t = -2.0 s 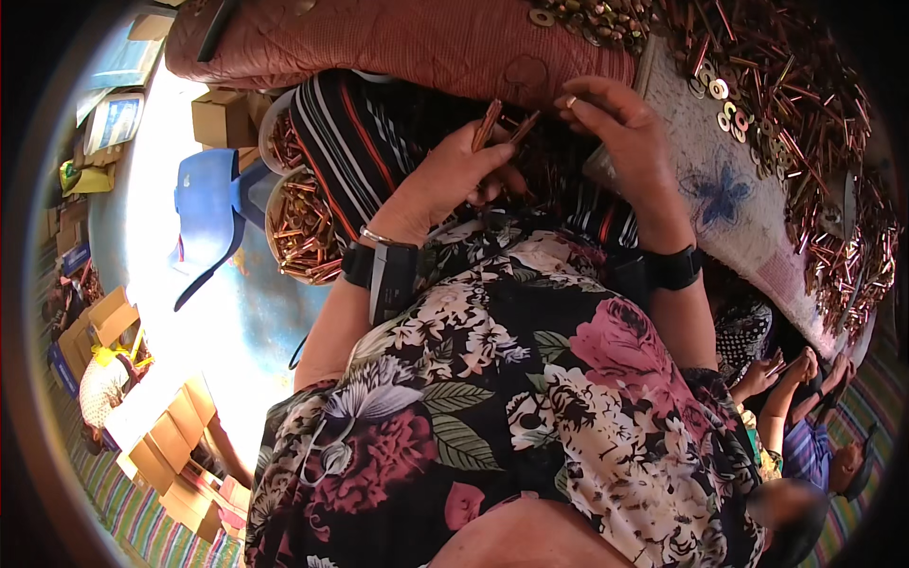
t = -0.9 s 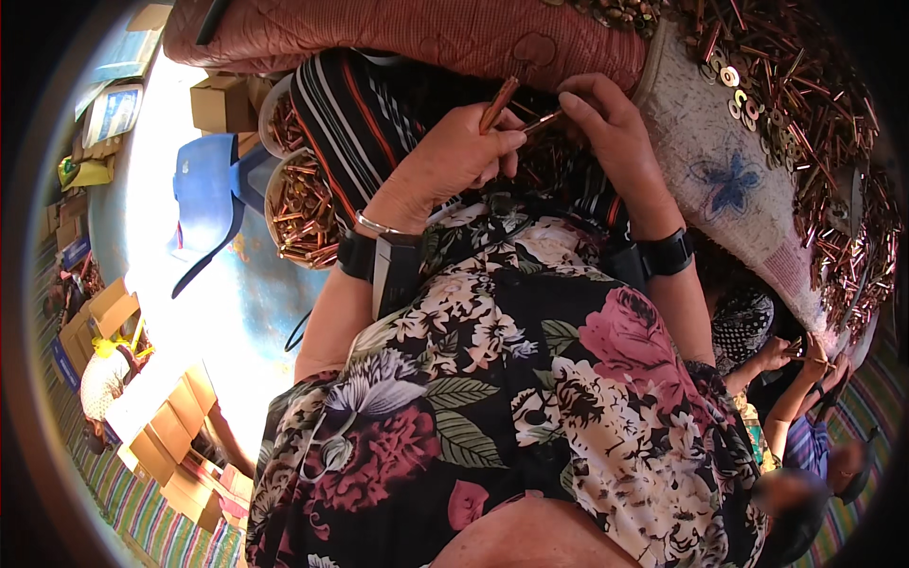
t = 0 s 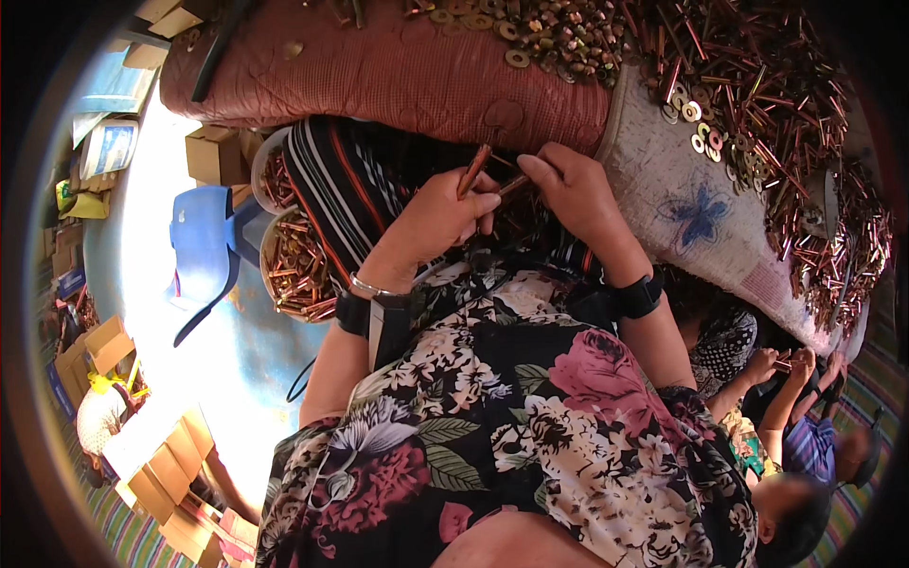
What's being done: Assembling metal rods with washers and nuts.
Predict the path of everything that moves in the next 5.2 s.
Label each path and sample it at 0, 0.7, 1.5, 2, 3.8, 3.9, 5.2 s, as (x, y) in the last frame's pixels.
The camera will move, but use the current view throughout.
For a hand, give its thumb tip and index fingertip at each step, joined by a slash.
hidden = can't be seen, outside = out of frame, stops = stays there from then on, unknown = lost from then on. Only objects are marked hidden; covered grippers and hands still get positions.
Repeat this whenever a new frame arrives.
copper-colored sleeved anchor bolt: (473, 170) (457, 170) (515, 174) (519, 180) (525, 178) (528, 178) hidden
left hand: (495, 199)/(495, 198) (475, 187)/(479, 189) (501, 191)/(508, 194) (499, 196)/(509, 203) (509, 193)/(511, 194) (510, 194)/(512, 195) (597, 75)/(604, 81)
right hand: (525, 162)/(537, 170) (591, 79)/(606, 71) (547, 156)/(540, 152) (552, 168)/(545, 156) (551, 158)/(554, 167) (552, 158)/(557, 165) (677, 45)/(684, 38)

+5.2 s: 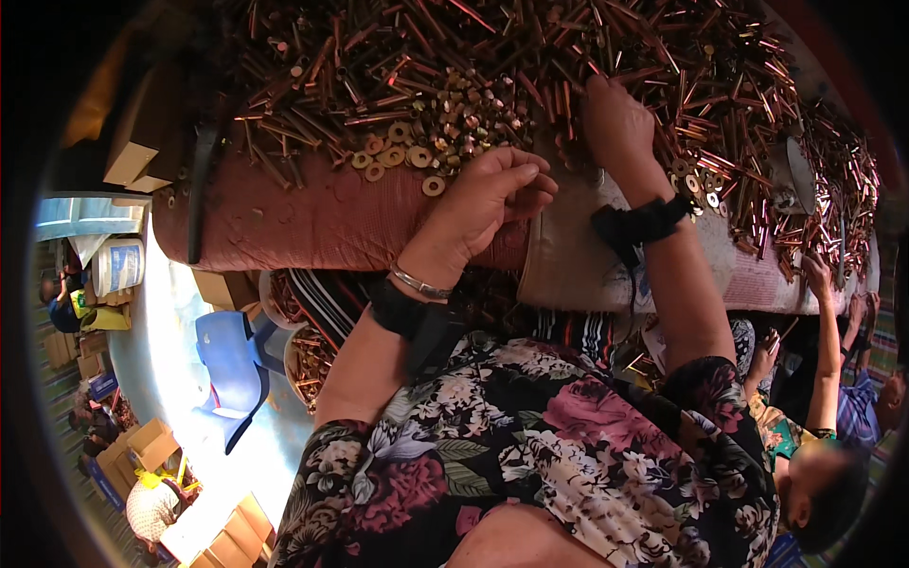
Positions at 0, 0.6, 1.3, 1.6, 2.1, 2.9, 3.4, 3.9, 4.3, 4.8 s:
bunch of sleeved rods with washers: hidden (508, 170) (528, 188) (539, 193) (537, 194) (540, 199) (532, 174) (510, 165) stops
flat brass washer: hidden (598, 148) (593, 151) (562, 168) (548, 178) (532, 209) hidden hidden hidden hidden
left hand: (533, 168)/(543, 168) (510, 185)/(521, 189) (521, 207)/(524, 213) (528, 214)/(532, 219) (526, 210)/(532, 214) (529, 216)/(534, 219) (532, 184)/(541, 197) (518, 182)/(519, 191) stops
right hand: (596, 105)/(600, 96) (578, 171)/(581, 161) (574, 185)/(583, 170) (557, 178)/(559, 172) (552, 194)/(552, 180) (586, 148)/(572, 143) (534, 183)/(524, 186) (532, 122)/(535, 101) (575, 132)/(572, 125) (594, 85)/(595, 76)

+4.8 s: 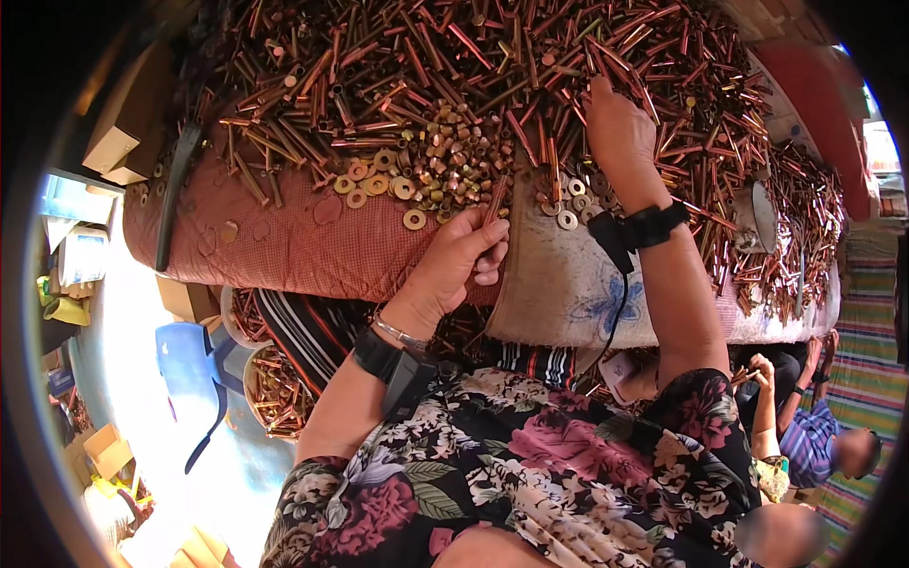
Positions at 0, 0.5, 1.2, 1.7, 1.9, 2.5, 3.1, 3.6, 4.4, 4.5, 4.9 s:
bunch of sleeved rods with washers: (496, 199) (492, 205) (484, 203) (514, 224) (508, 223) (509, 225) (510, 224) (509, 225) (507, 211) (502, 208) (496, 206)
brass-colored threaded rod: hidden hidden (543, 213) (550, 226) (546, 218) (546, 228) (546, 227) (541, 233) hidden hidden hidden
copper-colored metal sleeve: hidden hidden hidden (606, 188) (606, 191) (606, 200) (606, 209) (594, 188) hidden hidden hidden
flat brass washer: hidden hidden hidden hidden hidden (579, 200) (558, 219) (557, 220) hidden hidden hidden
left hand: (502, 223)/(497, 231) (507, 234)/(501, 235) (504, 224)/(507, 233) (523, 246)/(520, 250) (520, 248)/(518, 251) (515, 254)/(516, 243) (517, 252)/(515, 244) (518, 254)/(519, 244) (512, 238)/(518, 236) stops
right hand: (601, 110)/(604, 101) (603, 100)/(614, 96) (588, 186)/(585, 191) (587, 195)/(579, 196) (590, 195)/(590, 189) (592, 197)/(585, 208) (619, 189)/(607, 185) (611, 176)/(598, 169) (581, 186)/(561, 159) (577, 189)/(554, 162) (618, 150)/(620, 137)

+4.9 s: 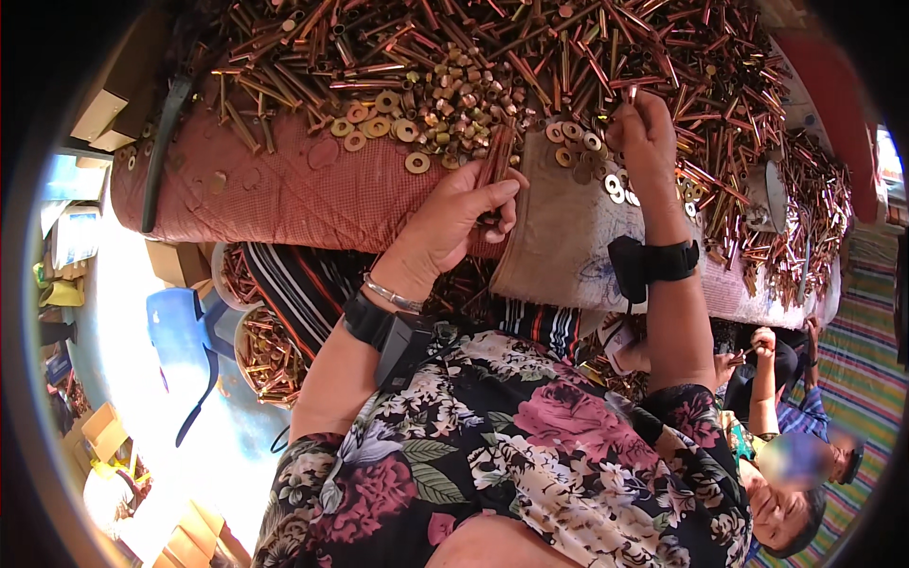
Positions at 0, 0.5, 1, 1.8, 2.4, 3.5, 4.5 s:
copper-colored metal sleeve: hidden hidden (545, 208) (600, 123) (606, 148) (601, 125) hidden
flat brass washer: hidden hidden hidden hidden (573, 132) (527, 181) hidden
right hand: (619, 111)/(621, 99) (586, 120)/(580, 100) (530, 200)/(532, 189) (578, 128)/(576, 130) (582, 137)/(580, 138) (629, 111)/(615, 102) (556, 99)/(550, 94)

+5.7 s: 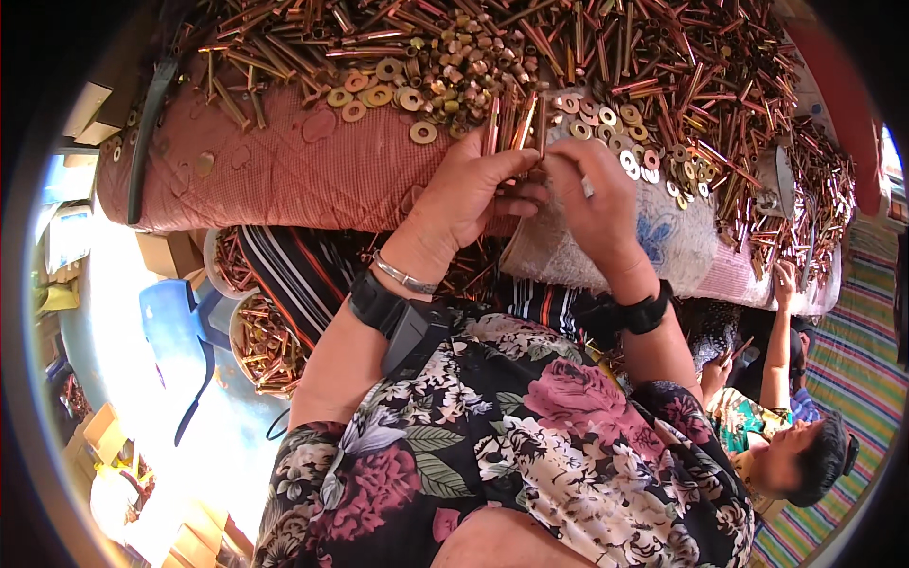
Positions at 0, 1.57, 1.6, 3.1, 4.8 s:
left hand: (531, 152)/(535, 144) (533, 173)/(530, 146) (533, 173)/(530, 146) (534, 170)/(535, 148) (543, 177)/(535, 151)
right hand: (558, 160)/(562, 149) (630, 108)/(623, 84) (635, 104)/(625, 78) (632, 66)/(633, 60) (599, 119)/(603, 115)

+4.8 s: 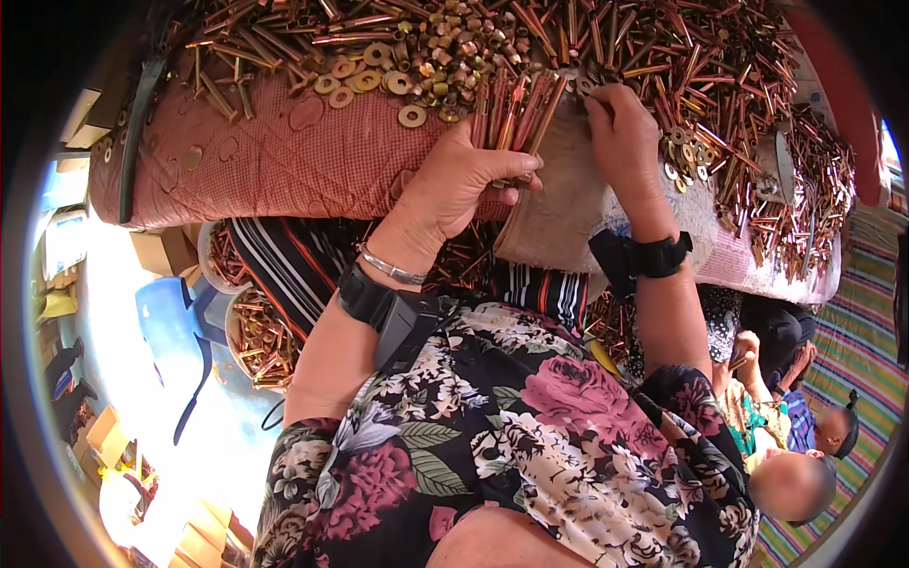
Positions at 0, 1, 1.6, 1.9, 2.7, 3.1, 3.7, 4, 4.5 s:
copper-colored metal sleeve: hidden hidden hidden hidden hidden hidden hidden (584, 7) (602, 59)
left hand: (535, 160)/(527, 135) (533, 162)/(530, 134) (535, 155)/(528, 126) (533, 156)/(525, 123) (525, 156)/(524, 120) (525, 154)/(524, 118) (526, 152)/(524, 119) (526, 152)/(523, 117) (523, 153)/(521, 112)
right hand: (592, 103)/(595, 99) (591, 84)/(587, 87) (555, 139)/(558, 129) (555, 140)/(554, 128) (590, 97)/(588, 88) (588, 90)/(590, 83) (563, 23)/(585, 2) (575, 29)/(586, 19) (605, 62)/(597, 56)

